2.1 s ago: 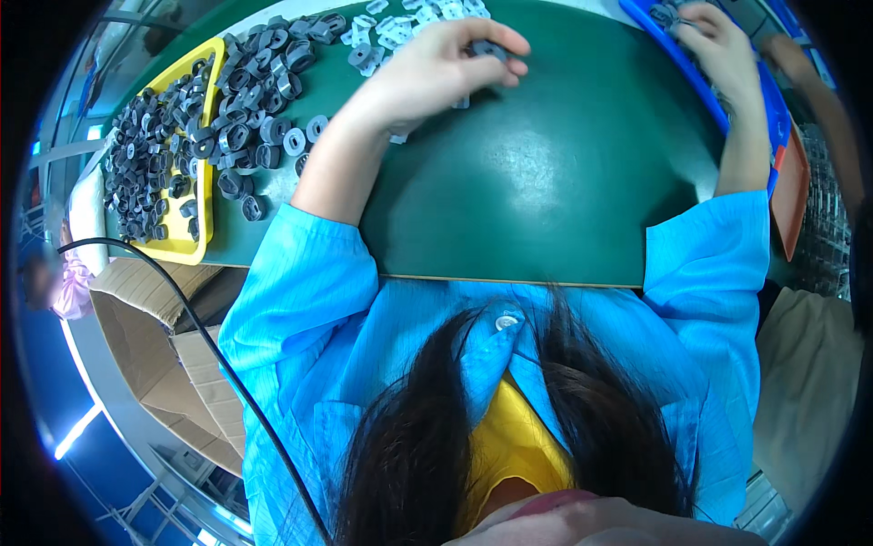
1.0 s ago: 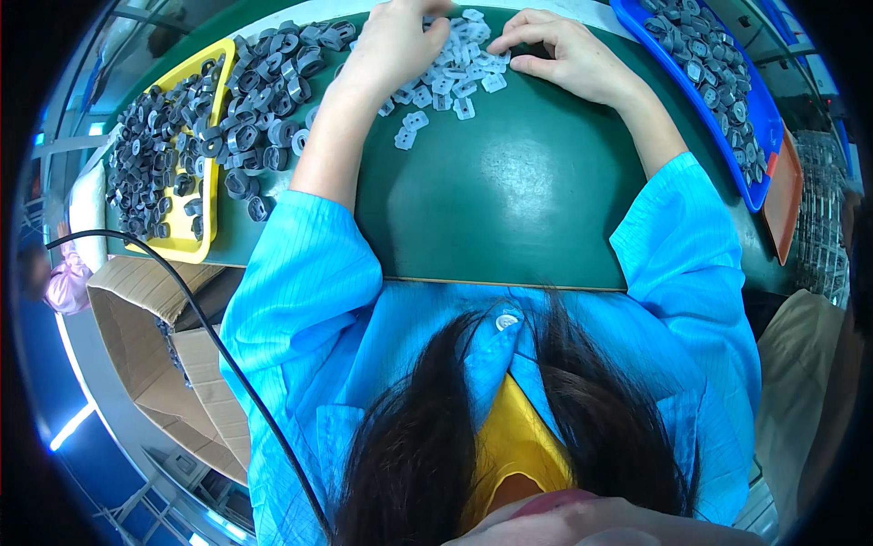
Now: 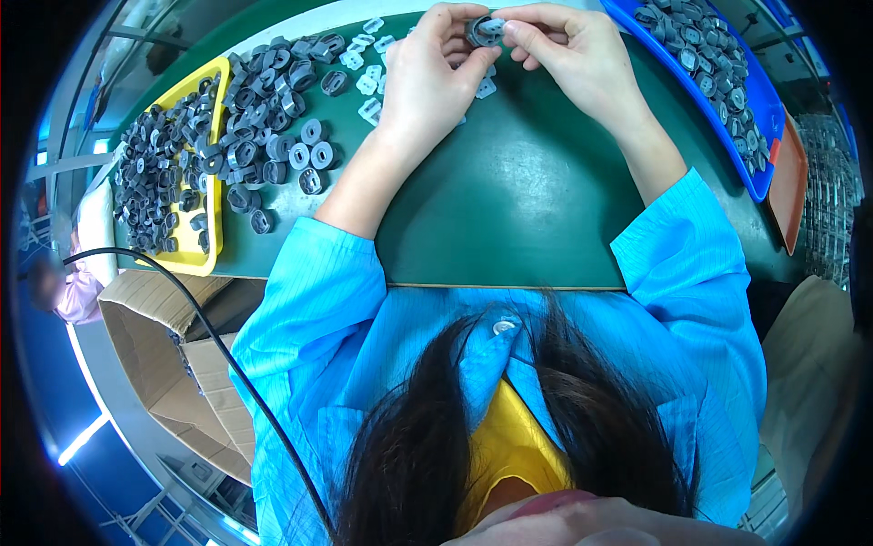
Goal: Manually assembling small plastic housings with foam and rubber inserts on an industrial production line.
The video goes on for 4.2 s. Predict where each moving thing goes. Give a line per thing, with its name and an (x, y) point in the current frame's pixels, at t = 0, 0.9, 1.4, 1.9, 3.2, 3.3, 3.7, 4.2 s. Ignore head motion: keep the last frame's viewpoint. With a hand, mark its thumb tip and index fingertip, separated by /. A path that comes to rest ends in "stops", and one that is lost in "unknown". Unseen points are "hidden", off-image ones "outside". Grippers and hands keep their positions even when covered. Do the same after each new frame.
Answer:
dark gray round plastic housing: (484, 31) (497, 36) (515, 57) (525, 42) hidden hidden hidden hidden
light gray slotted insert: (494, 26) (497, 33) (515, 57) (525, 42) hidden hidden hidden hidden
dark gray round plastic housing: hidden hidden hidden hidden (446, 11) (445, 20) (461, 24) (475, 28)
light gray slotted insert: hidden hidden hidden hidden (483, 42) (480, 41) (479, 12) (478, 25)
left hand: (491, 47)/(474, 16) (496, 54)/(481, 19) (503, 80)/(507, 37) (516, 71)/(522, 23) (450, 26)/(424, 4) (455, 35)/(429, 9) (472, 40)/(451, 7) (476, 40)/(458, 15)
right hand: (499, 30)/(492, 28) (494, 32)/(480, 29) (521, 57)/(510, 50) (516, 40)/(509, 25) (484, 51)/(497, 41) (481, 49)/(494, 41) (492, 14)/(481, 16) (494, 29)/(494, 21)

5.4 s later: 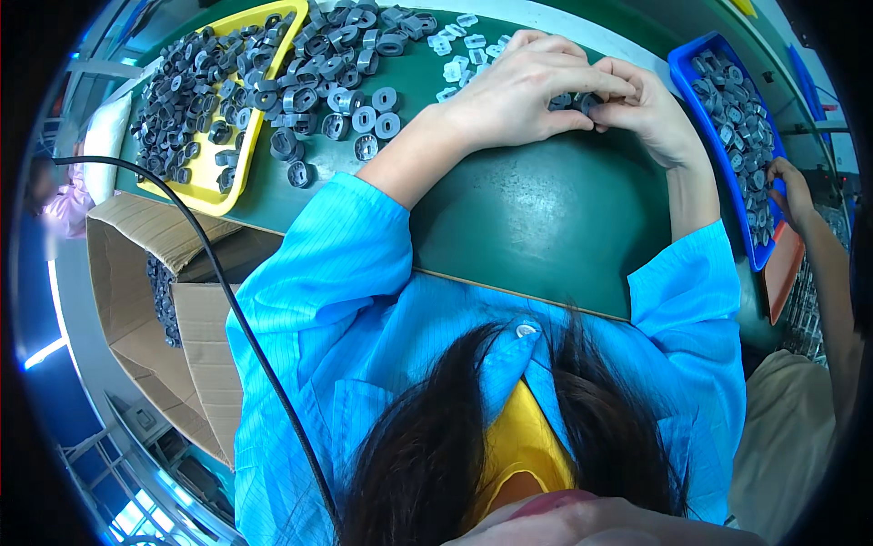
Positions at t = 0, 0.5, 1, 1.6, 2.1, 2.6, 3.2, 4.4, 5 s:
dark gray round plastic housing: (588, 104) (599, 79) (775, 128) hidden hidden hidden hidden hidden hidden
light gray slotted insert: (588, 102) (599, 77) (775, 127) hidden hidden hidden hidden hidden hidden
dark gray round plastic housing: hidden hidden (421, 18) (548, 40) (572, 61) (569, 64) (580, 74) hidden hidden
light gray slotted insert: hidden hidden (558, 91) (556, 95) (575, 55) (564, 58) (575, 72) hidden hidden
dark gray round plastic housing: hidden hidden hidden hidden hidden hidden hidden (532, 52) (555, 59)
left hand: (583, 119)/(620, 94) (592, 91)/(612, 51) (411, 30)/(418, 10) (537, 54)/(537, 33) (560, 76)/(572, 42) (570, 86)/(577, 53) (575, 91)/(594, 60) (529, 72)/(541, 41) (554, 49)/(551, 23)
right hand: (589, 111)/(581, 96) (609, 75)/(594, 56) (763, 119)/(774, 110) (557, 100)/(564, 85) (585, 67)/(584, 67) (582, 71)/(583, 64) (592, 65)/(582, 55) (726, 81)/(724, 72) (570, 129)/(547, 118)

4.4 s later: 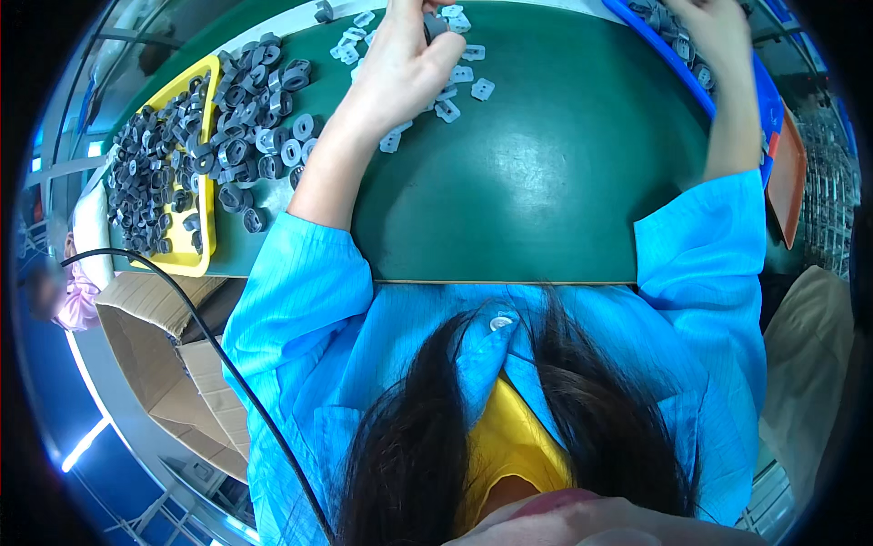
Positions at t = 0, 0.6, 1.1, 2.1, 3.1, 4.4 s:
dark gray round plastic housing: (435, 27) (461, 25) (483, 25) (508, 41) (504, 31) hidden
light gray slotted insert: (483, 89) (468, 89) (490, 22) (506, 37) (507, 30) hidden
dark gray round plastic housing: hidden hidden (457, 40) (485, 55) (463, 35) (446, 16)
left hand: (438, 49)/(440, 12) (455, 16)/outside (488, 40)/(467, 9) (508, 54)/(506, 19) (500, 50)/(501, 9) (444, 26)/(455, 7)
right hand: outside (502, 93)/(475, 89) (493, 24)/(497, 25) (509, 31)/(499, 28) (504, 14)/(499, 9) (491, 71)/(498, 60)

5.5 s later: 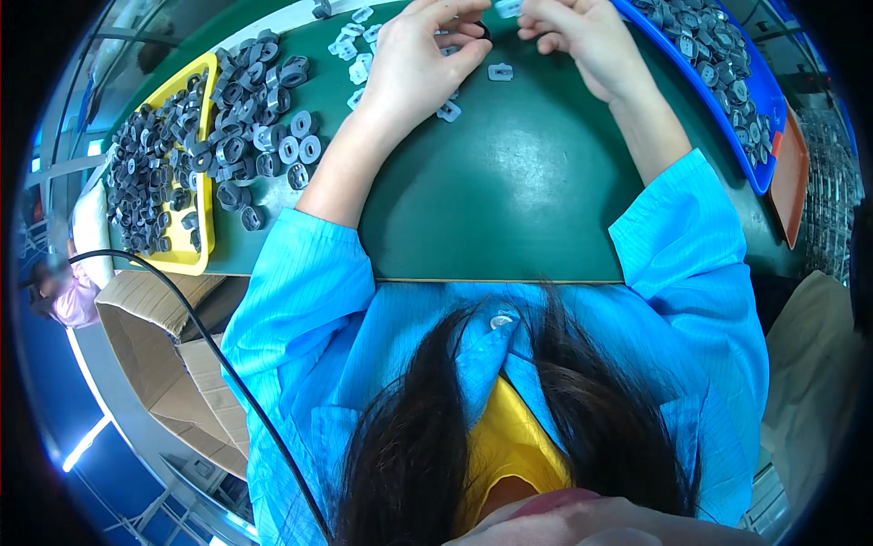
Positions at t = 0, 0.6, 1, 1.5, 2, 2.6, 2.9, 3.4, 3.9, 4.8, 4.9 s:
dark gray round plastic housing: (479, 31) (487, 30) (492, 47) (499, 38) (509, 37) (513, 39) (506, 34) (552, 40) hidden hidden hidden
light gray slotted insert: (501, 72) (501, 72) (501, 72) (501, 72) (501, 72) (501, 72) (501, 72) (501, 72) (501, 72) (486, 17) (488, 23)
light gray slotted insert: (509, 8) (500, 23) (495, 47) (500, 35) (509, 35) (513, 38) (506, 32) hidden hidden hidden hidden
dark gray round plastic housing: hidden hidden hidden hidden hidden hidden hidden hidden (317, 16) (469, 28) (475, 30)
left hand: (479, 47)/(474, 10) (493, 49)/(489, 6) (496, 60)/(493, 23) (501, 58)/(488, 18) (503, 58)/outside (489, 61)/outside (487, 56)/outside (515, 63)/(526, 5) (330, 22)/(324, 5) (475, 47)/(460, 12) (482, 49)/(471, 11)
right hand: (521, 8)/(519, 17) (518, 22)/(512, 20) (506, 41)/(509, 37) (504, 26)/(491, 27) (518, 27)/(498, 26) (520, 55)/(502, 37) (504, 41)/(489, 25) (555, 41)/(530, 16) (650, 3)/outside (503, 30)/(497, 27) (497, 29)/(494, 26)

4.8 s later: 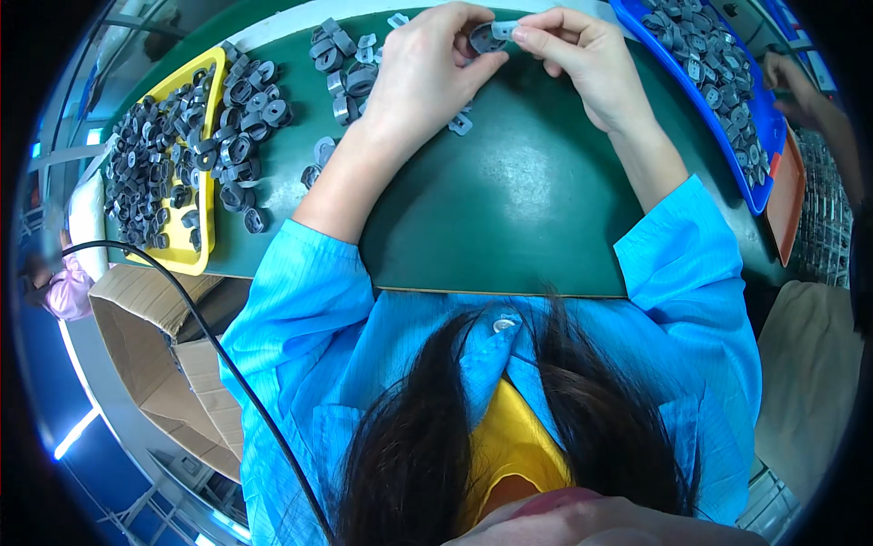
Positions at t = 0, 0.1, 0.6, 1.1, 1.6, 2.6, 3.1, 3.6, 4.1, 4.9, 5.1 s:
light gray slotted insert: (503, 30) (505, 36) (502, 35) (513, 61) (537, 42) hidden hidden hidden hidden hidden hidden
dark gray round plastic housing: (484, 38) (490, 42) (497, 40) (516, 61) (539, 43) hidden hidden hidden hidden hidden hidden
dark gray round plastic housing: hidden hidden hidden hidden hidden hidden (450, 18) (467, 37) (480, 38) (495, 53) (502, 68)
light gray slotted insert: hidden hidden hidden hidden hidden hidden (483, 49) (500, 27) (485, 33) (495, 52) (502, 66)
dark gray round plastic housing: hidden hidden hidden hidden hidden hidden (429, 40) (449, 51) (466, 56) (461, 64) (461, 73)
left hand: (488, 58)/(476, 22) (495, 60)/(488, 22) (496, 56)/(500, 21) (520, 74)/(548, 26) (540, 69)/(546, 26) (397, 37)/(385, 26) (459, 37)/(436, 31) (475, 53)/(470, 18) (486, 52)/(484, 13) (491, 68)/(498, 27) (493, 90)/(509, 47)
right hand: (518, 44)/(511, 39) (512, 42)/(509, 39) (505, 42)/(495, 33) (533, 48)/(514, 41) (550, 49)/(521, 24) (593, 20)/(590, 7) (492, 58)/(486, 44) (502, 25)/(500, 32) (488, 36)/(491, 41) (507, 49)/(494, 44) (509, 75)/(500, 64)

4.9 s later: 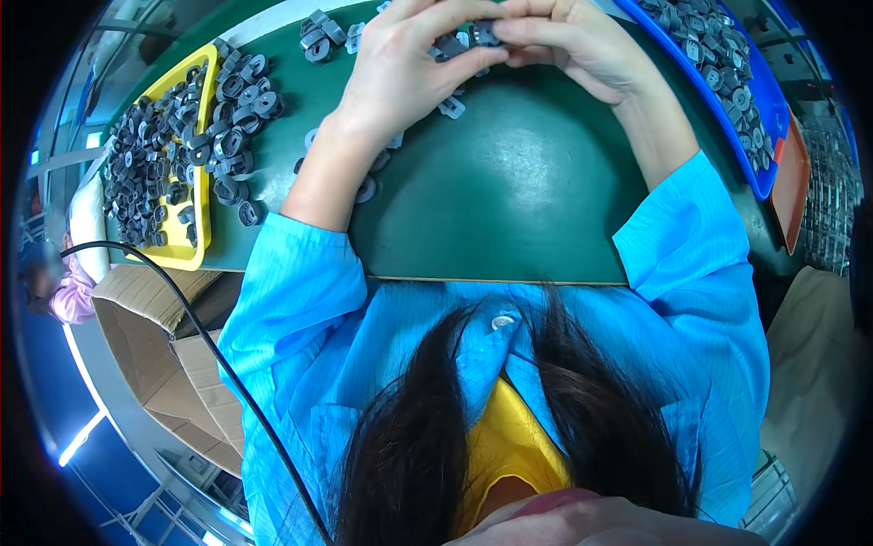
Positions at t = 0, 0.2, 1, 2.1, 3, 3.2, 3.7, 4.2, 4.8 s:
dark gray round plastic housing: (486, 34) (493, 49) (526, 13) hidden hidden hidden hidden hidden hidden
dark gray round plastic housing: (450, 46) (450, 55) (451, 34) (466, 11) (490, 21) (493, 35) (518, 35) (539, 35) hidden
light gray slotted insert: hidden hidden hidden (497, 12) (491, 18) (493, 34) (518, 33) (539, 34) hidden
left hand: (481, 50)/(486, 7) (484, 72)/(499, 27) (486, 54)/(458, 11) (475, 33)/outside (487, 39)/outside (491, 55)/(506, 5) (503, 62)/(535, 27) (462, 44)/outside outside
right hand: (497, 29)/(485, 26) (501, 57)/(491, 46) (535, 12)/outside (495, 21)/(499, 25) (471, 43)/(467, 23) (498, 59)/(483, 40) (496, 51)/(476, 32) (542, 20)/(533, 8) (706, 2)/outside

